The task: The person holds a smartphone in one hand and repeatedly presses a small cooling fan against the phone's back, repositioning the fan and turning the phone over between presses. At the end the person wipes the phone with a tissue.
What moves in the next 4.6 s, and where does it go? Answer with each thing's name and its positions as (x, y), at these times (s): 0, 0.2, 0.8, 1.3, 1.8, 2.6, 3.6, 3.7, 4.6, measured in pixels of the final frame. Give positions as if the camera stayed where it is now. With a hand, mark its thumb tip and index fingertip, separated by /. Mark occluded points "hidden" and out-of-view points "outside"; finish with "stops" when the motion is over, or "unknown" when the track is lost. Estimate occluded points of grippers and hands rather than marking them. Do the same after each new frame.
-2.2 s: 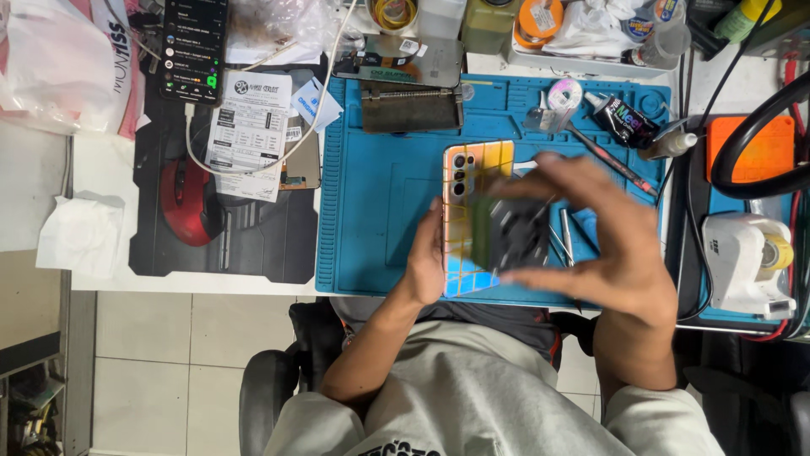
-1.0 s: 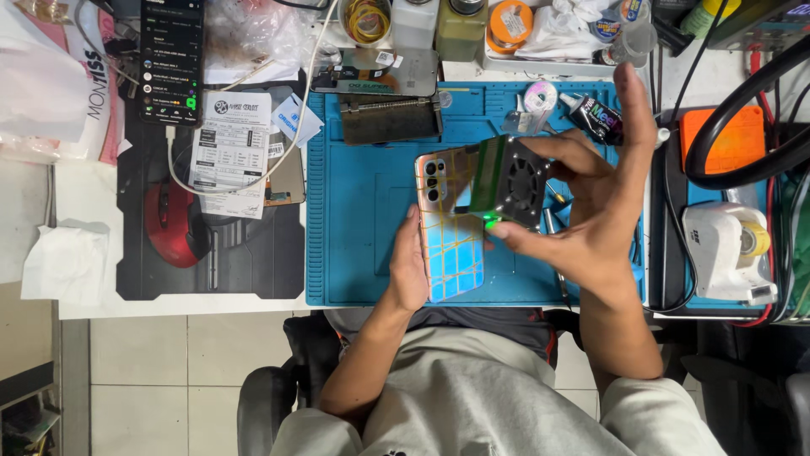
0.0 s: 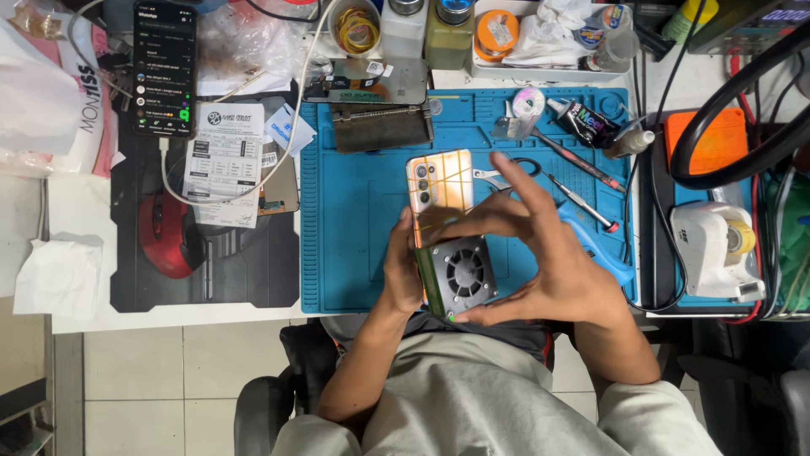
iridescent smartphone wrapped in rubber bands: (443, 218) (446, 234) (449, 241) (447, 234) (436, 216) (456, 246) (451, 227) (458, 229) (447, 216)
small black and green cooling fan: (458, 275) (485, 212) (501, 210) (495, 240) (471, 283) (501, 200) (500, 213) (513, 191) (462, 291)
left hand: (404, 214)/(455, 211) (409, 220)/(455, 220) (414, 214)/(457, 213) (410, 214)/(455, 214) (401, 212)/(453, 211) (418, 222)/(478, 241) (421, 212)/(444, 181) (427, 213)/(447, 181) (409, 206)/(461, 204)
right hand: (466, 318)/(506, 155) (469, 269)/(567, 103) (476, 265)/(581, 116) (482, 288)/(548, 140) (467, 327)/(481, 186) (475, 247)/(595, 94) (485, 266)/(619, 108) (487, 245)/(649, 94) (472, 323)/(486, 175)

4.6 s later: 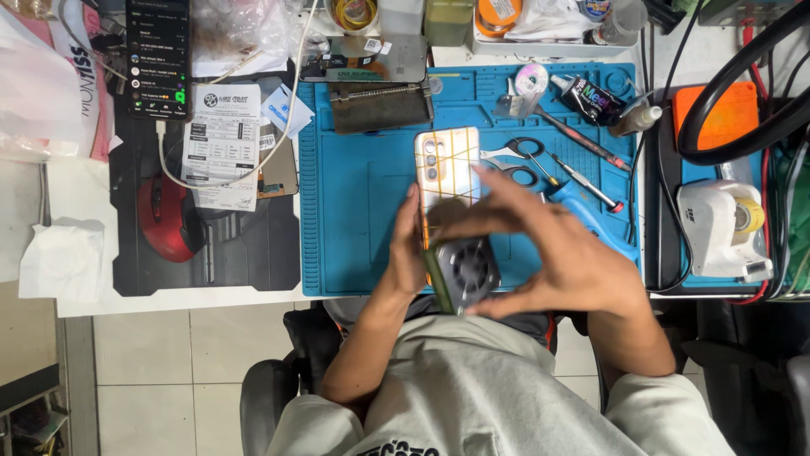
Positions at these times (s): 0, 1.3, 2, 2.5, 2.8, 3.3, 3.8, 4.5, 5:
iridescent smartphone wrapped in rubber bands: (449, 199) (446, 206) (454, 188) (439, 201) (436, 193) (441, 183) (450, 180) (461, 197) (456, 195)
small black and green cooling fan: (463, 272) (496, 194) (535, 176) (506, 188) (481, 218) (485, 190) (470, 240) (540, 214) (522, 211)
left hand: (410, 189)/(463, 186) (424, 186)/(464, 173) (454, 197)/(439, 163) (417, 176)/(479, 168) (403, 169)/(462, 151) (407, 166)/(460, 155) (415, 168)/(466, 155) (426, 174)/(477, 166) (421, 170)/(471, 159)
right hand: (474, 305)/(487, 154) (490, 246)/(556, 97) (519, 227)/(595, 76) (489, 245)/(561, 93) (473, 267)/(513, 125) (467, 236)/(544, 101) (471, 275)/(520, 145) (503, 266)/(578, 151) (483, 266)/(552, 153)

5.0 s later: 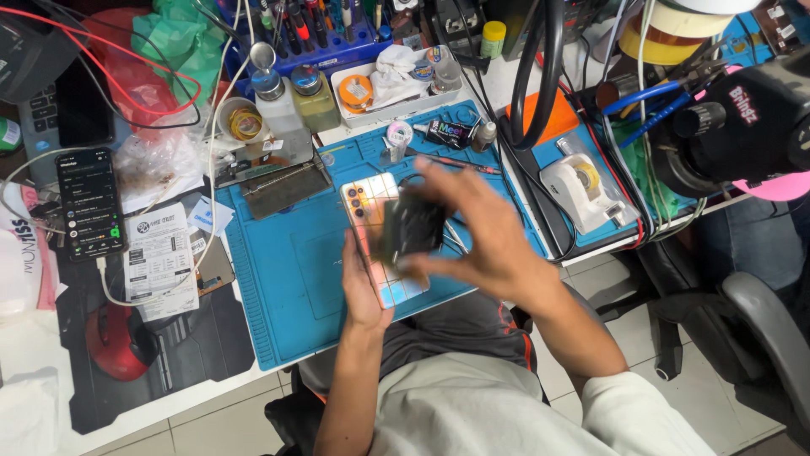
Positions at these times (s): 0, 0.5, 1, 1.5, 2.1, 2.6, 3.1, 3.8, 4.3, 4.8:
iridescent smartphone wrapped in rubber bands: (383, 241) (375, 232) (367, 237) (375, 235) (396, 242) (391, 244) (361, 228) (395, 248) (392, 249) (370, 236)
small black and green cooling fan: (413, 227) (382, 284) (410, 285) (390, 191) (390, 218) (394, 176) (399, 277) (392, 208) (382, 235) (386, 305)
left hand: (345, 230)/(385, 208) (337, 231)/(392, 213) (327, 231)/(376, 208) (333, 237)/(373, 216) (344, 239)/(403, 219) (335, 243)/(401, 217) (308, 232)/(380, 205) (348, 252)/(392, 216) (334, 260)/(385, 224) (312, 256)/(375, 215)
right hand: (407, 285)/(409, 174) (399, 315)/(370, 215) (407, 315)/(408, 212) (397, 252)/(397, 129) (403, 264)/(395, 139) (397, 227)/(414, 92) (418, 317)/(395, 194) (401, 260)/(421, 115) (399, 282)/(389, 152) (414, 335)/(360, 221)

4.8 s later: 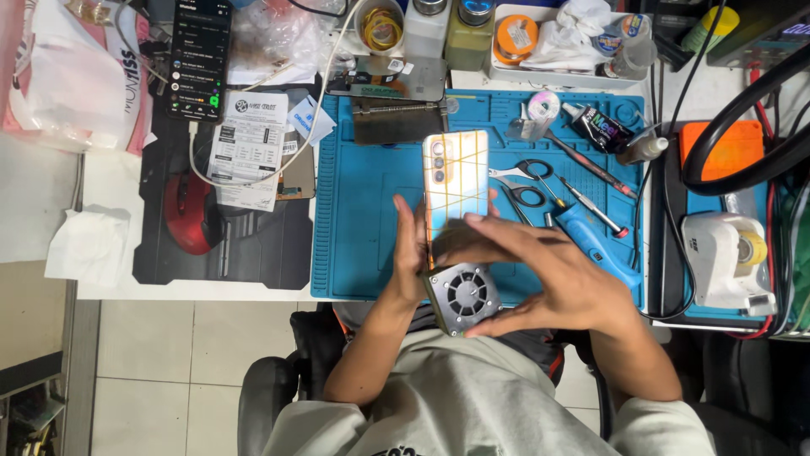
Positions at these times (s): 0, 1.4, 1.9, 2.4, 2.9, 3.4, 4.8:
iridescent smartphone wrapped in rubber bands: (457, 203) (456, 205) (465, 233) (465, 217) (457, 205) (469, 237) (468, 215)
small black and green cooling fan: (463, 295) (463, 259) (509, 187) (470, 249) (448, 309) (503, 216) (459, 289)
left hand: (392, 200)/(470, 182) (393, 191)/(468, 181) (410, 211)/(478, 209) (406, 202)/(482, 200) (400, 191)/(483, 193) (435, 208)/(499, 220) (418, 194)/(491, 209)
right hand: (473, 330)/(479, 202) (455, 301)/(502, 200) (478, 232)/(573, 135) (453, 295)/(508, 216) (444, 343)/(470, 289) (473, 265)/(550, 191) (452, 330)/(499, 250)

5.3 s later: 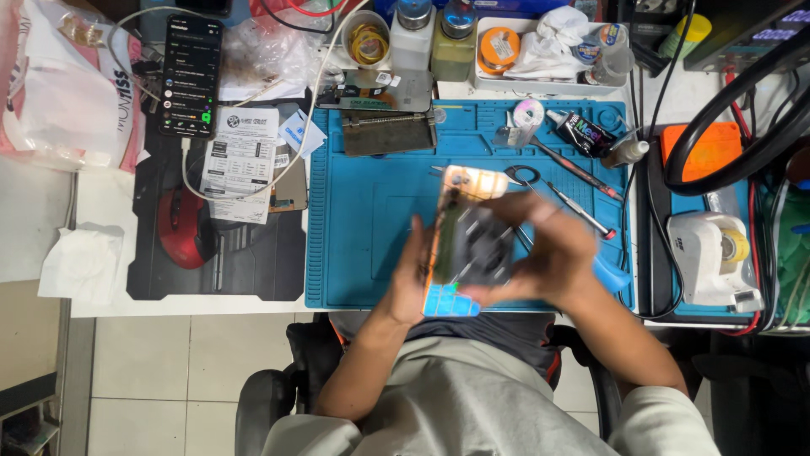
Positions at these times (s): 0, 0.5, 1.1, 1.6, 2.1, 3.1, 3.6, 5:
iridescent smartphone wrapped in rubber bands: (462, 242) (459, 249) (439, 224) (437, 220) (458, 244) (452, 254) (448, 224) (453, 238)
small black and green cooling fan: (476, 246) (500, 202) (449, 296) (424, 319) (477, 244) (479, 228) (432, 310) (479, 224)
left hand: (412, 218)/(480, 222) (413, 220)/(484, 249) (390, 212)/(456, 210) (385, 207)/(456, 210) (408, 218)/(473, 218) (402, 216)/(474, 226) (389, 204)/(463, 210) (403, 209)/(466, 212)
right hand: (461, 298)/(532, 211) (473, 253)/(565, 163) (441, 339)/(490, 264) (417, 349)/(456, 285) (455, 294)/(525, 225) (454, 280)/(517, 200) (427, 342)/(454, 278) (456, 268)/(513, 204)

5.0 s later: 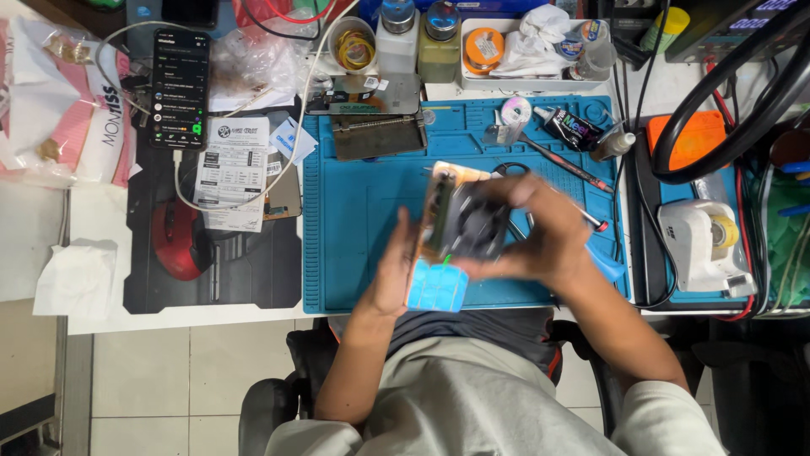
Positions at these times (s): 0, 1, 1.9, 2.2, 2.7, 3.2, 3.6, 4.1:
iridescent smartphone wrapped in rubber bands: (448, 238) (436, 218) (454, 259) (440, 223) (447, 238) (453, 256) (432, 225) (428, 220)
small black and green cooling fan: (472, 222) (435, 302) (477, 221) (429, 305) (451, 255) (493, 200) (433, 270) (428, 324)
left hand: (397, 212)/(460, 212) (373, 200)/(455, 201) (394, 219)/(473, 223) (373, 207)/(457, 207) (383, 213)/(461, 212) (397, 219)/(475, 231) (370, 207)/(450, 205) (368, 202)/(448, 206)
right hand: (452, 267)/(505, 200) (433, 342)/(464, 271) (450, 269)/(520, 200) (427, 339)/(463, 281) (438, 299)/(486, 231) (463, 248)/(545, 176) (429, 313)/(462, 245) (426, 352)/(460, 283)

